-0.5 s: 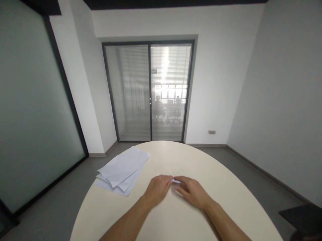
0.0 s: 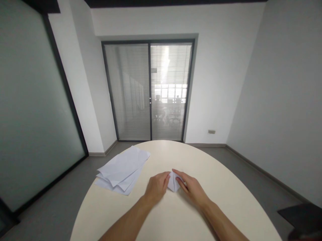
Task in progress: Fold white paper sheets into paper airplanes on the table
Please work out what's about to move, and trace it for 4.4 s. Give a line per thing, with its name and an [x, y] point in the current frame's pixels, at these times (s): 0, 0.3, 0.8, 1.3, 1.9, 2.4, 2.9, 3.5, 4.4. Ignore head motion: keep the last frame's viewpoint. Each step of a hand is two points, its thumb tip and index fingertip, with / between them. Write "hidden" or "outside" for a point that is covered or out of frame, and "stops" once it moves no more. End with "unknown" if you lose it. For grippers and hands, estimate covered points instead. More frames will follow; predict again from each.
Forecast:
folded white paper boat: [173, 182] [174, 184] [173, 186] [173, 183] [173, 179] [173, 175] [173, 176] [176, 179] [174, 182]
left hand: [169, 176]/[173, 174] [170, 176]/[174, 174] [167, 174]/[170, 174] [163, 171]/[165, 171] [159, 170]/[161, 169] [155, 169]/[157, 168] [159, 172]/[161, 169] [169, 179]/[171, 179] [172, 182]/[174, 185]
right hand: [178, 180]/[173, 170] [179, 180]/[172, 172] [180, 179]/[177, 178] [184, 177]/[182, 176] [188, 176]/[186, 175] [190, 176]/[185, 171] [189, 177]/[186, 176] [184, 184]/[180, 177] [177, 183]/[175, 186]

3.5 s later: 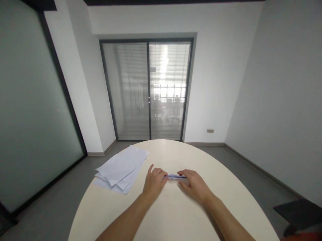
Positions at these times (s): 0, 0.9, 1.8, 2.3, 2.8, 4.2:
right hand: [182, 182]/[178, 175] [175, 181]/[173, 183] [182, 180]/[179, 179] [186, 182]/[182, 183] [186, 180]/[185, 181] [182, 179]/[180, 178]

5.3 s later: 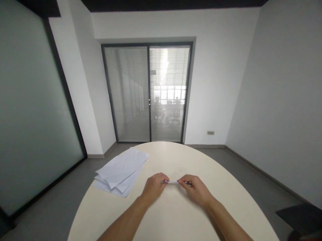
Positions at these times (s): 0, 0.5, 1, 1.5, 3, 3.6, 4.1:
left hand: [165, 182]/[170, 182] [165, 182]/[170, 183] [165, 183]/[170, 183] [166, 182]/[169, 180] [160, 176]/[163, 171] stops
right hand: [180, 180]/[179, 185] [180, 181]/[178, 184] [180, 179]/[178, 181] [182, 178]/[178, 178] [186, 183]/[181, 178] [185, 181]/[180, 174] [187, 181]/[177, 173]

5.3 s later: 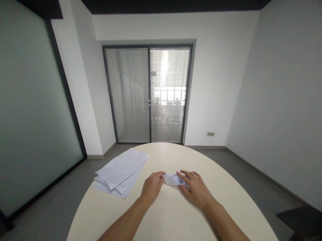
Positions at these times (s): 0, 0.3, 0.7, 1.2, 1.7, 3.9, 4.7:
folded white paper boat: [173, 180] [172, 178] [173, 176] [181, 172] [202, 162] [207, 163] [207, 164]
left hand: [162, 178]/[165, 174] [159, 176]/[162, 171] [160, 178]/[159, 165] [162, 181]/[162, 167] [162, 184]/[163, 172] [147, 174]/[142, 169] [137, 170]/[137, 170]
right hand: [182, 186]/[177, 173] [183, 184]/[177, 175] [186, 179]/[180, 174] [195, 173]/[191, 171] [213, 170]/[210, 167] [213, 169]/[214, 164] [183, 184]/[181, 178]

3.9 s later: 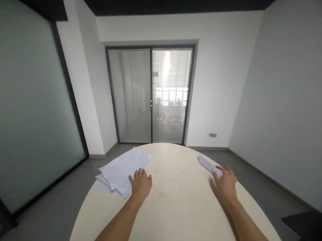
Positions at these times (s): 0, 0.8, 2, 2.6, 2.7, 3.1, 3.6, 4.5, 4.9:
creased white paper sheet: [125, 167] [125, 168] [126, 167] [154, 170] [161, 174] [180, 197] [178, 197] [171, 193] [171, 193]
left hand: [149, 175]/[144, 171] [139, 171]/[138, 171] [137, 168]/[138, 169] [161, 182]/[165, 183] [166, 188]/[168, 190] [190, 225]/[188, 222] [175, 193]/[172, 181] [158, 180]/[151, 171] [157, 179]/[150, 170]
right hand: [215, 172]/[216, 167] [185, 186]/[183, 180] [185, 186]/[183, 179] [189, 176]/[189, 164] [188, 175]/[185, 165] [177, 192]/[175, 178] [175, 192]/[173, 180] [179, 187]/[182, 177] unknown

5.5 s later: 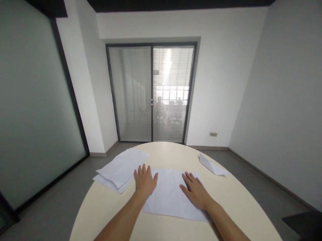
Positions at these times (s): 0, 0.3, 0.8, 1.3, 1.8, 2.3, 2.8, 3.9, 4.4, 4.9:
creased white paper sheet: [172, 191] [180, 195] [178, 194] [174, 192] [175, 192] [177, 190] [177, 191] [188, 205] [177, 187] [177, 187]
left hand: [157, 173]/[150, 166] [172, 188]/[170, 175] [170, 185]/[168, 175] [167, 185]/[162, 176] [172, 188]/[170, 178] [168, 186]/[168, 177] [169, 187]/[169, 177] [184, 211]/[185, 189] [170, 188]/[169, 175] [170, 189]/[168, 176]
right hand: [181, 185]/[183, 175] [176, 188]/[174, 177] [185, 183]/[187, 174] [178, 189]/[178, 176] [185, 181]/[184, 177] [183, 186]/[184, 175] [184, 192]/[184, 177] [187, 186]/[187, 175] [179, 201]/[177, 181] [185, 192]/[185, 178]

